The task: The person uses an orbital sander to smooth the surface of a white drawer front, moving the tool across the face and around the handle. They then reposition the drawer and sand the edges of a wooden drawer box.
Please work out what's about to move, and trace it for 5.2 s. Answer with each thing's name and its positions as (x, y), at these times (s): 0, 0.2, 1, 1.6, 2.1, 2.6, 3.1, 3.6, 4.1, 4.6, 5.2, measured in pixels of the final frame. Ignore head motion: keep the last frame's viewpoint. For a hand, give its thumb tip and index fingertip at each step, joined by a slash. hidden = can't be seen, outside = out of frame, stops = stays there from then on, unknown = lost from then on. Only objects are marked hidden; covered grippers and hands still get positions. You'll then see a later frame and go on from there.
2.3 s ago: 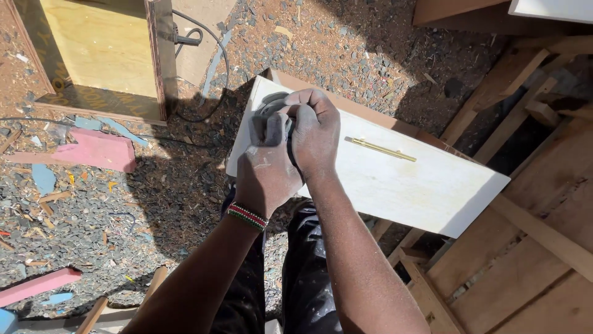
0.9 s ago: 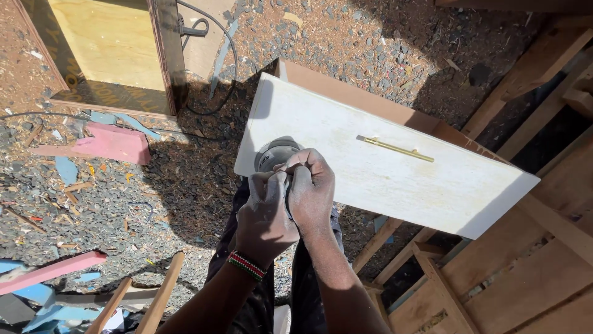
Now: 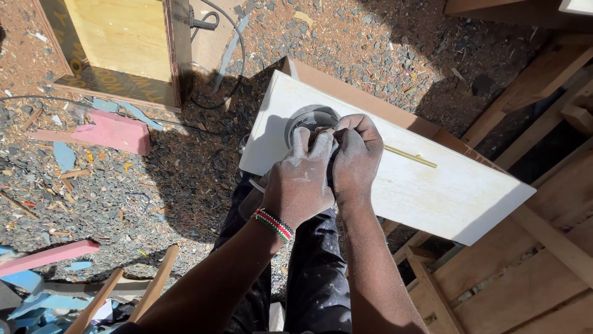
gray and blue orbital sander: (312, 135) (311, 123) (307, 129) (281, 124) (325, 160) (319, 174) (399, 202) (465, 229) (434, 227) (371, 205) (464, 245)
left hand: (319, 180)/(333, 138) (321, 168)/(330, 128) (319, 166)/(311, 134) (317, 151)/(309, 124) (326, 197)/(329, 170) (331, 210)/(310, 182) (389, 238)/(395, 215) (457, 267)/(482, 239) (423, 262)/(449, 234) (354, 242)/(341, 212) (455, 278)/(484, 258)
right hand: (341, 138)/(334, 129) (343, 125)/(336, 117) (326, 130)/(314, 124) (298, 106)/(284, 99) (342, 166)/(336, 164) (328, 178)/(318, 175) (412, 213)/(408, 211) (497, 244)/(501, 239) (453, 243)/(460, 239) (376, 215)/(372, 211) (500, 265)/(476, 263)

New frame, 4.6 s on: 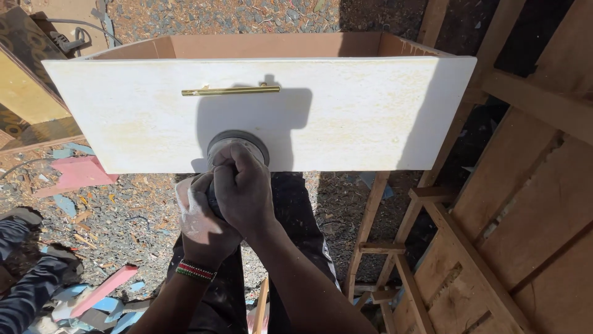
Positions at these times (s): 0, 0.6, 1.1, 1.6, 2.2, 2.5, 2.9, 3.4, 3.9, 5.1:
gray and blue orbital sander: (235, 158) (403, 166) (384, 178) (365, 168) (434, 162) (346, 135) (371, 120) (327, 103) (320, 98) (310, 125)
left hand: (242, 206)/(210, 178) (404, 212)/(427, 175) (372, 215)/(372, 183) (336, 198)/(341, 197) (295, 71)/(265, 67) (272, 39)/(255, 77) (276, 43)/(262, 69) (279, 49)/(273, 42) (279, 39)/(276, 56) (283, 37)/(262, 77)
right hand: (227, 168)/(217, 165) (456, 177)/(431, 184) (370, 191)/(405, 188) (341, 190)/(385, 168) (431, 172)/(469, 166) (319, 157)/(363, 126) (354, 140)/(401, 119) (307, 128)/(351, 95) (299, 121)/(342, 91) (282, 153)/(324, 122)

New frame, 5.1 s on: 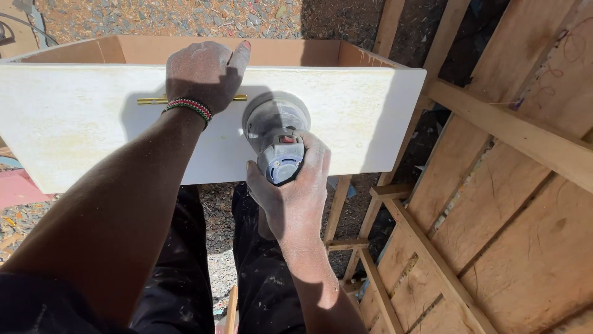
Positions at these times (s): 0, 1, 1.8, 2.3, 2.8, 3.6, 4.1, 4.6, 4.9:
gray and blue orbital sander: (278, 137) (376, 127) (372, 123) (370, 118) (353, 111) (303, 109) (410, 110) (304, 123) (347, 119)
left hand: (245, 46)/(224, 86) (249, 44)/(218, 75) (251, 44)/(223, 80) (254, 45)/(226, 79) (256, 43)/(229, 79) (250, 41)/(233, 76) (255, 46)/(234, 78) (247, 39)/(228, 77) (233, 49)/(216, 82)
right hand: (251, 167)/(291, 135) (362, 166)/(438, 119) (361, 161)/(433, 116) (360, 152)/(430, 114) (345, 154)/(405, 108) (279, 134)/(322, 102) (416, 108)/(447, 104) (284, 145)/(329, 113) (334, 133)/(381, 112)

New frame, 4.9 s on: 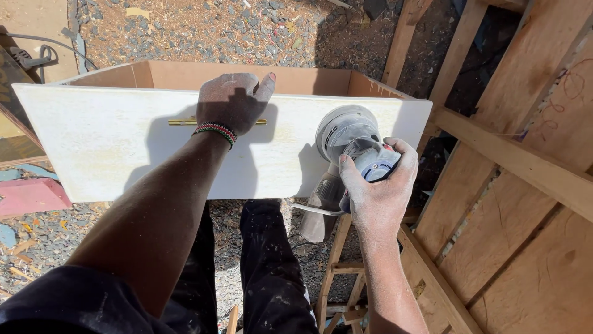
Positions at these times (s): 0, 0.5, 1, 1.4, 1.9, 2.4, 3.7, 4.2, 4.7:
gray and blue orbital sander: (357, 148) (373, 148) (333, 154) (400, 172) (276, 198) (156, 219) (349, 222) (244, 226) (374, 220)
white-front drawer with gold handle: (236, 135) (235, 136) (231, 137) (234, 139) (230, 141) (228, 141) (233, 143) (238, 141) (252, 145)
left hand: (254, 79)/(235, 108) (246, 77)/(227, 106) (266, 78)/(242, 104) (266, 85)/(246, 104) (275, 92)/(263, 94) (114, 102)/(20, 67) (271, 158)/(225, 174) (258, 168)/(205, 172) (269, 174)/(216, 181)
right hand: (344, 160)/(389, 144) (361, 157)/(408, 144) (309, 171)/(355, 149) (396, 174)/(428, 175) (258, 219)/(296, 197) (123, 254)/(156, 224) (353, 230)/(379, 239) (254, 252)/(249, 241) (392, 242)/(383, 239)

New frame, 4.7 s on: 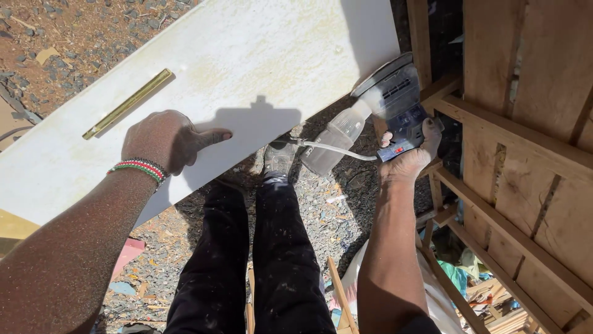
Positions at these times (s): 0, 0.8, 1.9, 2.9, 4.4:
gray and blue orbital sander: (394, 107) (349, 133) (160, 240) (183, 264) (12, 290)
white-front drawer with gold handle: (190, 107) (183, 107) (156, 123) (156, 123) (166, 103)
left hand: (236, 127)/(189, 166) (214, 109)/(175, 152) outside/(55, 234) outside/(19, 205) outside/(40, 267)
right hand: (429, 119)/(416, 122) (350, 159)/(378, 136) (170, 279)/(167, 266) (193, 297)/(194, 270) (87, 166)/(15, 100)

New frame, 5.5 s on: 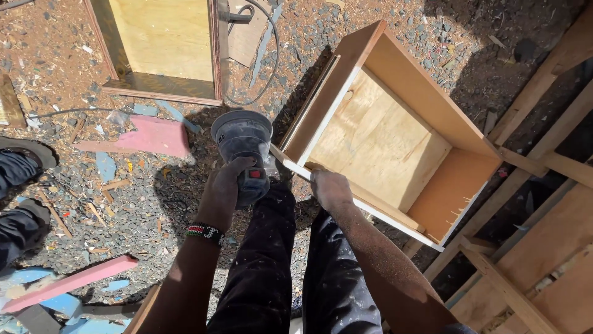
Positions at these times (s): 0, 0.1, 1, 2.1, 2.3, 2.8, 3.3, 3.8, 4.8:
gray and blue orbital sander: (245, 153) (243, 152) (231, 169) (309, 216) (371, 236) outside outside outside outside
white-front drawer with gold handle: (389, 144) (387, 145) (377, 144) (435, 186) (516, 229) outside (457, 161) outside (531, 232)
left hand: (248, 154)/(254, 168) (255, 154)/(262, 167) (236, 168)/(244, 174) (300, 227)/(305, 236) (356, 252)/(364, 246) outside/(459, 324) outside outside (349, 281)/(346, 241)
right hand: (311, 187)/(314, 184) (311, 190)/(313, 188) (298, 178)/(306, 171) (381, 234)/(390, 239) (467, 281)/(461, 265) (520, 285)/(522, 276) (440, 209)/(433, 206) outside outside

